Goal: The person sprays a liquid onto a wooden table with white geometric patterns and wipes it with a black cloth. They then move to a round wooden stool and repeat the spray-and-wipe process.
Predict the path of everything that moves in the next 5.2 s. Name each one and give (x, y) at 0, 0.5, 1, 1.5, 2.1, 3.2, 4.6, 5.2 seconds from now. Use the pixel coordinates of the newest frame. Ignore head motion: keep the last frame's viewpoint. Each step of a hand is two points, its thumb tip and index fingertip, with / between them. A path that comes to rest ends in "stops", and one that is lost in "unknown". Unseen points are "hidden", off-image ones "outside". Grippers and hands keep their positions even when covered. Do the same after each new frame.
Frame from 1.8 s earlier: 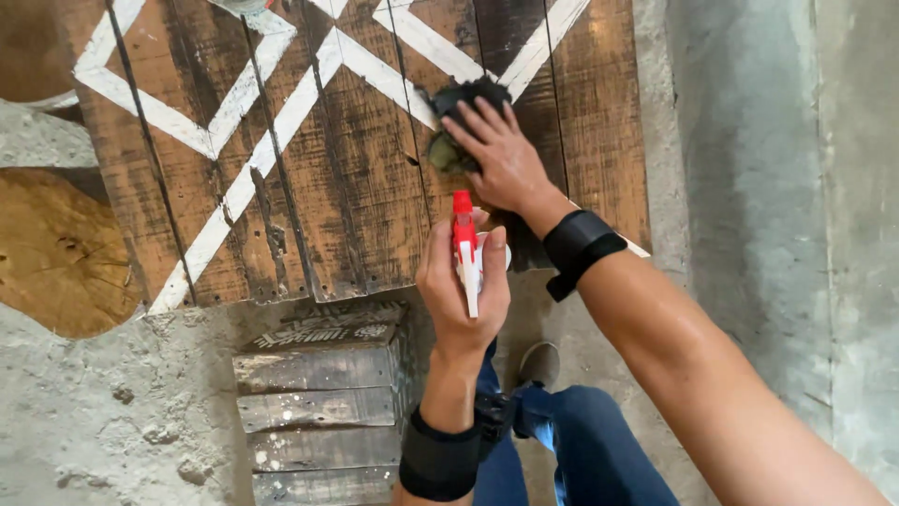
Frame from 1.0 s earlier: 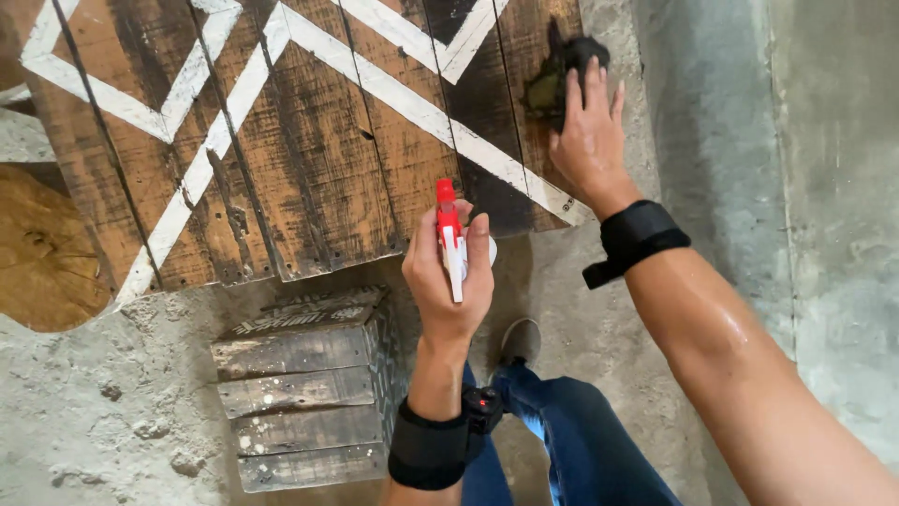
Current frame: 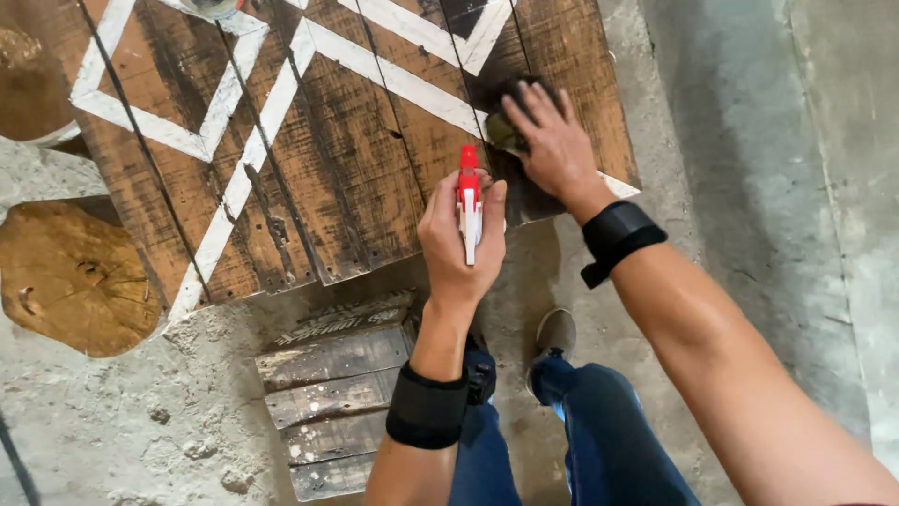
white spray bottle with red nozzle: (469, 205) (477, 232) (460, 252) (466, 291) (497, 361) outside outside outside
black cloth: (523, 115) (599, 115) (480, 164) (514, 186) (658, 198) outside outside outside
left hand: (499, 185)/(478, 177) (502, 212)/(486, 201) (487, 235)/(468, 223) (492, 271)/(474, 262) (529, 342)/(505, 328) outside outside outside
right hand: (516, 157)/(500, 105) (589, 155)/(601, 97) (466, 215)/(459, 172) (536, 227)/(506, 192) (662, 221)/(665, 196) outside outside outside

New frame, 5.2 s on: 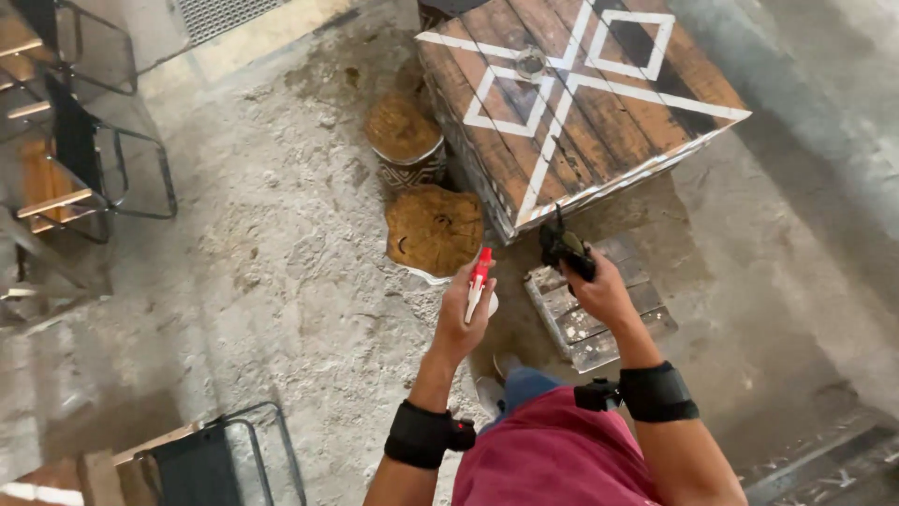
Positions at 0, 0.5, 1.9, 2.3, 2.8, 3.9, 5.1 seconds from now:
white spray bottle with red nozzle: (479, 285) (397, 205) (173, 123) (167, 39) outside outside outside
black cloth: (566, 247) (471, 168) (226, 119) (214, 33) outside outside outside
left hand: (490, 282)/(487, 261) (406, 200)/(402, 183) (183, 129)/(181, 106) (176, 45)/(177, 28) outside outside outside
right hand: (565, 265)/(568, 251) (471, 184)/(473, 167) (220, 128)/(221, 110) (207, 44)/(215, 19) outside outside outside

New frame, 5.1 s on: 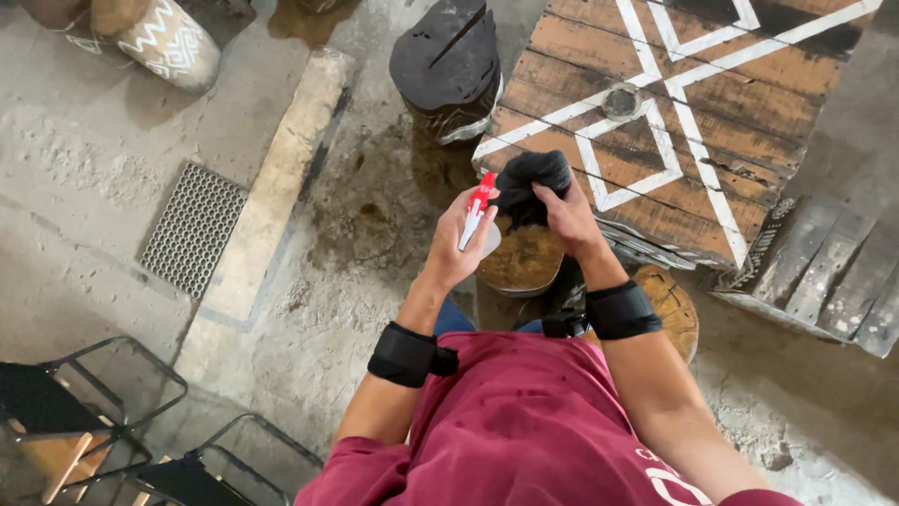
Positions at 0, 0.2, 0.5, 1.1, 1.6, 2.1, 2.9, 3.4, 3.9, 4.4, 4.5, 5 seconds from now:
white spray bottle with red nozzle: (478, 214) (480, 191) (462, 137) (486, 126) (513, 74) (554, 38) (571, 20) (554, 41) (534, 77) (536, 92) (534, 95) (490, 95)
black cloth: (531, 183) (532, 172) (524, 144) (561, 145) (559, 111) (592, 74) (589, 77) (584, 79) (588, 75) (592, 108) (591, 105) (578, 88)
left hand: (493, 211)/(490, 192) (496, 188)/(495, 172) (477, 137)/(481, 117) (499, 125)/(501, 111) (524, 73)/(526, 62) (566, 35)/(562, 35) (585, 14)/(579, 19) (571, 37)/(562, 39) (551, 73)/(541, 77) (556, 90)/(541, 95) (554, 93)/(537, 101) (509, 92)/(502, 89)
right hand: (535, 185)/(530, 167) (536, 172)/(534, 155) (523, 145)/(524, 128) (562, 147)/(564, 131) (562, 111)/(565, 97) (587, 78)/(605, 62) (570, 87)/(593, 64) (570, 88)/(594, 63) (583, 89)/(597, 60) (597, 110)/(609, 100) (594, 110)/(610, 95) (555, 91)/(583, 79)

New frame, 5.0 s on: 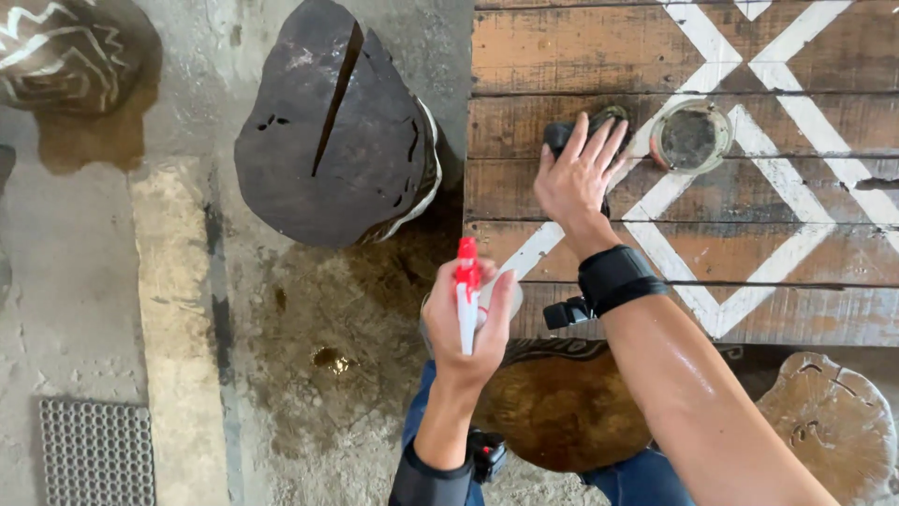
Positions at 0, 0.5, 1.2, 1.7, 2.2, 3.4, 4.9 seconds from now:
white spray bottle with red nozzle: (469, 295) (416, 312) (483, 298) (498, 287) (457, 221) (479, 216) (484, 313)
black cloth: (586, 135) (481, 116) (596, 95) (623, 88) (499, 89) (622, 100) (646, 154)
left hand: (509, 275)/(487, 268) (438, 284)/(410, 277) (511, 278)/(487, 266) (536, 267)/(506, 248) (489, 211)/(466, 188) (509, 202)/(485, 187) (512, 299)/(490, 284)
right hand: (546, 152)/(589, 115) (455, 158)/(442, 107) (582, 127)/(601, 78) (595, 119)/(622, 74) (484, 128)/(486, 77) (582, 140)/(608, 91) (622, 183)/(653, 146)

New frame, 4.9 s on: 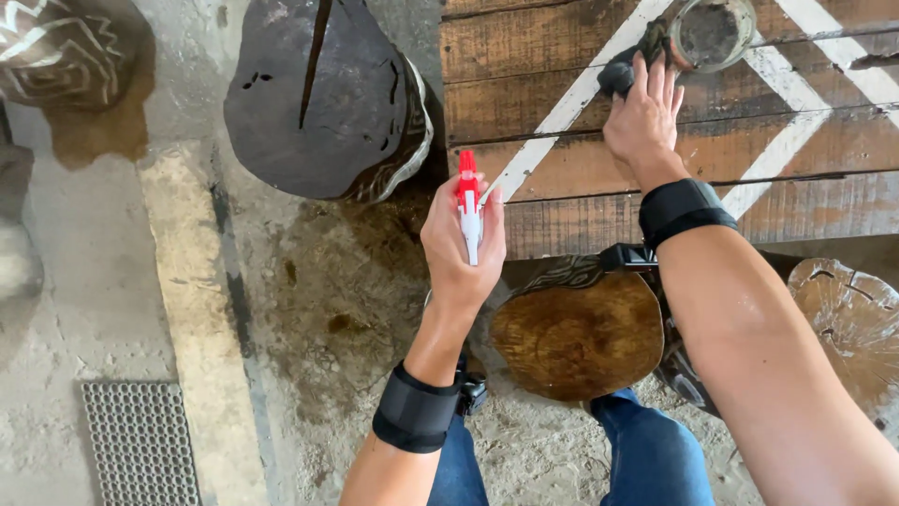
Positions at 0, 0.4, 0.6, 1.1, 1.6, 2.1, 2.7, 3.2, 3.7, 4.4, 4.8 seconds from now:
white spray bottle with red nozzle: (471, 209) (424, 204) (411, 211) (444, 224) (461, 253) (425, 257) (433, 277) (535, 281) (481, 292) (379, 336) (293, 430)
black cloth: (635, 63) (521, 82) (460, 104) (526, 129) (656, 116) (560, 133) (467, 170) (622, 145) (623, 190) (408, 259) (392, 325)
left hand: (497, 192)/(474, 179) (449, 185)/(429, 173) (435, 193)/(416, 181) (466, 209)/(450, 197) (483, 237)/(468, 230) (448, 239)/(431, 230) (452, 262)/(438, 252) (561, 271)/(544, 259) (501, 279)/(486, 273) (396, 322)/(384, 309) (317, 424)/(308, 396)
right hand: (613, 98)/(641, 54) (500, 126)/(507, 76) (446, 155)/(436, 107) (529, 176)/(521, 127) (640, 158)/(662, 113) (528, 168)/(545, 125) (471, 214)/(453, 171) (616, 186)/(620, 138) (584, 227)/(610, 184) (411, 276)/(404, 245) (396, 320)/(382, 295)

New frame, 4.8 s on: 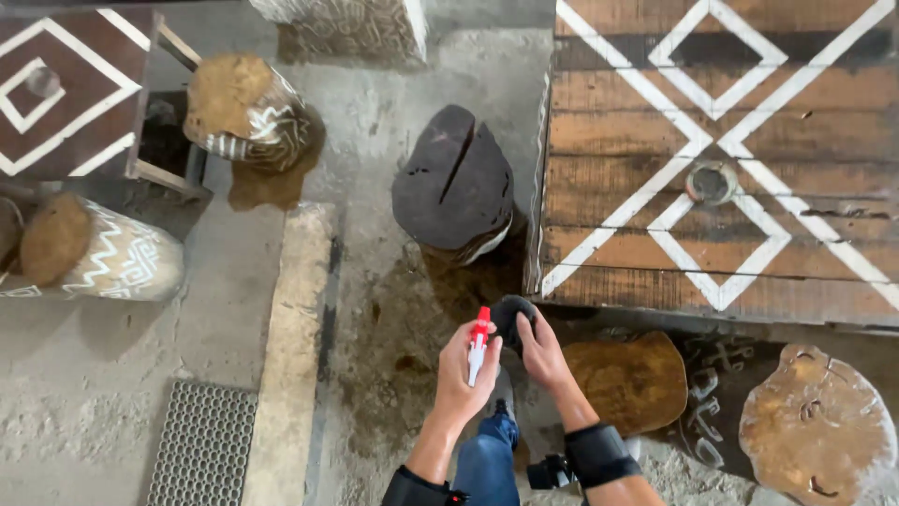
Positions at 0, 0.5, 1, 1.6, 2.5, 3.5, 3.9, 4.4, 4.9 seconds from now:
white spray bottle with red nozzle: (479, 346) (542, 466) outside outside outside outside (259, 422) (291, 216) (356, 119)
black cloth: (513, 319) (560, 389) (659, 477) outside outside (486, 472) (457, 338) (456, 208) (503, 171)
left hand: (496, 341)/(489, 329) (567, 475)/(564, 442) outside outside outside outside (279, 419)/(275, 386) (310, 210)/(310, 184) (373, 118)/(376, 99)
right hand: (518, 314)/(507, 301) (572, 380)/(544, 366) (722, 488)/(661, 453) outside outside (482, 471)/(484, 428) (452, 334)/(454, 297) (456, 204)/(461, 174) (503, 167)/(515, 144)

